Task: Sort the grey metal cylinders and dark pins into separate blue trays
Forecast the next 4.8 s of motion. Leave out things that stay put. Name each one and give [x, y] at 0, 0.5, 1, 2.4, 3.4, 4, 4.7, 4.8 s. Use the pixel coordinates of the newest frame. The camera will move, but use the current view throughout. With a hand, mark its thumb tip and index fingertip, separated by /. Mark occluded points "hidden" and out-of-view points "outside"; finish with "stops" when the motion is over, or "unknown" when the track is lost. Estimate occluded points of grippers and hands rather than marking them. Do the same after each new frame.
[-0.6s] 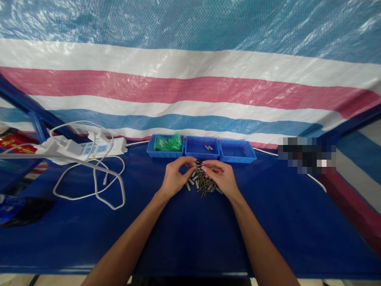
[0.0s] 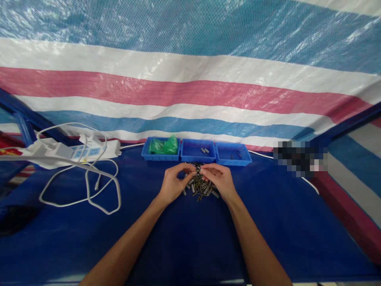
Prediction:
dark metal pin: hidden hidden hidden hidden hidden [192, 165] [200, 166] [208, 163]
left hand: [195, 175]/[195, 173] [194, 173]/[195, 171] [183, 172]/[191, 167] [194, 175]/[195, 171] [183, 168]/[187, 167] [192, 172]/[190, 164] [190, 171]/[192, 165] [186, 170]/[191, 165]
right hand: [201, 172]/[200, 170] [202, 171]/[202, 169] [225, 161]/[228, 154] [198, 176]/[197, 173] [212, 165]/[213, 159] [200, 176]/[200, 168] [203, 171]/[203, 168] [210, 166]/[210, 163]

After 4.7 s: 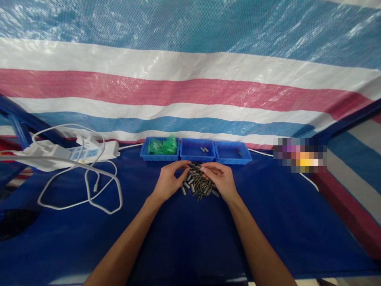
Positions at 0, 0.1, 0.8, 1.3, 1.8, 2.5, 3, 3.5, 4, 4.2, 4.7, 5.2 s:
dark metal pin: [199, 165] [207, 163] hidden hidden hidden hidden hidden hidden hidden hidden hidden hidden
dark metal pin: hidden hidden hidden [186, 164] [192, 166] [197, 170] [218, 159] hidden hidden hidden hidden hidden
dark metal pin: hidden hidden hidden hidden hidden hidden hidden hidden hidden [183, 165] [194, 171] [214, 161]
left hand: [189, 171]/[191, 165] [185, 170]/[190, 165] [181, 170]/[187, 165] [183, 168]/[188, 162] [191, 166]/[187, 174] [197, 175]/[194, 171] [186, 173]/[188, 170] [185, 174]/[189, 173] [181, 172]/[185, 172] [181, 169]/[184, 168] [193, 174]/[192, 172] [187, 173]/[193, 170]
right hand: [202, 170]/[202, 167] [209, 165]/[209, 162] [216, 162]/[217, 158] [210, 165]/[210, 161] [199, 176]/[198, 167] [200, 174]/[199, 170] [218, 161]/[219, 159] [221, 161]/[221, 157] [216, 161]/[217, 159] [214, 162]/[215, 159] [198, 175]/[197, 169] [214, 162]/[214, 160]

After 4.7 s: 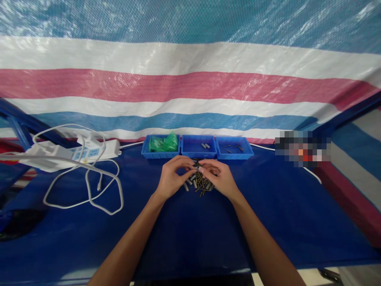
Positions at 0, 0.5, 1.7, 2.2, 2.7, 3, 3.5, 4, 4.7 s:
dark metal pin: [196, 165] [216, 155] hidden hidden hidden hidden hidden hidden hidden
dark metal pin: hidden hidden hidden hidden hidden hidden hidden [189, 162] [202, 162]
left hand: [196, 169]/[195, 166] [189, 167]/[195, 165] [193, 163]/[190, 163] [197, 166]/[196, 169] [188, 169]/[193, 166] [188, 168]/[191, 169] [188, 169]/[189, 172] [188, 165]/[189, 165] [195, 169]/[197, 165]
right hand: [200, 169]/[199, 164] [216, 156]/[216, 154] [204, 165]/[204, 159] [201, 168]/[200, 166] [228, 153]/[231, 147] [224, 154]/[226, 149] [220, 155]/[221, 152] [215, 158]/[214, 156] [207, 164]/[206, 162]

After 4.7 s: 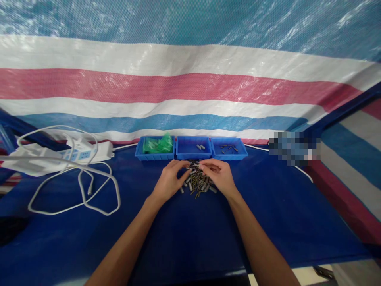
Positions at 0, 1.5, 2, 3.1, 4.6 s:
left hand: [190, 172]/[192, 167] [188, 163]/[187, 161] [189, 168]/[191, 164] [178, 165]/[184, 162] [186, 173]/[190, 172]
right hand: [201, 166]/[200, 165] [196, 170]/[195, 162] [198, 168]/[197, 166] [210, 159]/[210, 156] [221, 155]/[223, 148]

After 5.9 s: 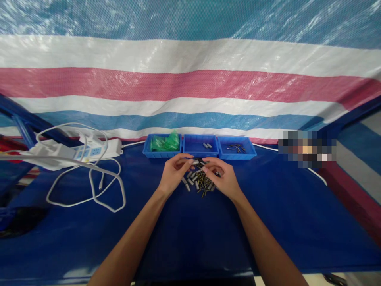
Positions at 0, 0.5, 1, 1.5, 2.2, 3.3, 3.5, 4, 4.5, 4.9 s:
grey metal cylinder: hidden hidden hidden hidden hidden [200, 168] [200, 169] [201, 168] [201, 158] hidden
left hand: [195, 162]/[193, 159] [196, 170]/[195, 165] [188, 175]/[188, 172] [189, 170]/[189, 168] [182, 174]/[186, 166] [200, 169]/[197, 162] [200, 167]/[197, 163] [201, 169]/[199, 164] [194, 169]/[193, 163] [194, 189]/[191, 178]
right hand: [204, 170]/[202, 162] [203, 166]/[203, 162] [209, 162]/[208, 155] [212, 161]/[210, 158] [211, 161]/[210, 158] [205, 169]/[204, 163] [204, 170]/[203, 165] [202, 171]/[201, 167] [203, 163]/[203, 157] [206, 184]/[206, 168]

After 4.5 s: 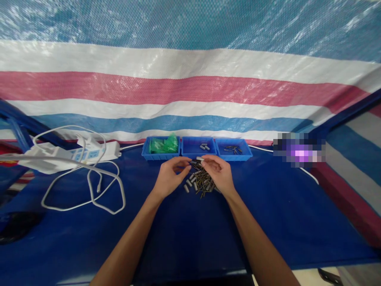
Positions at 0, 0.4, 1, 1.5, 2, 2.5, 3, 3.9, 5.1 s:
dark metal pin: hidden hidden hidden hidden hidden hidden [196, 187] [197, 166] hidden
left hand: [193, 169]/[191, 163] [193, 189]/[190, 178] [183, 181]/[187, 173] [194, 170]/[191, 166] [197, 172]/[195, 167] [198, 198]/[196, 195] [189, 193]/[194, 193] [194, 168]/[197, 168] [199, 189]/[206, 190]
right hand: [201, 163]/[201, 158] [204, 184]/[204, 168] [208, 185]/[210, 178] [203, 174]/[199, 166] [199, 172]/[197, 167] [212, 160]/[212, 151] [215, 161]/[214, 154] [207, 168]/[204, 163] [226, 155]/[228, 149]

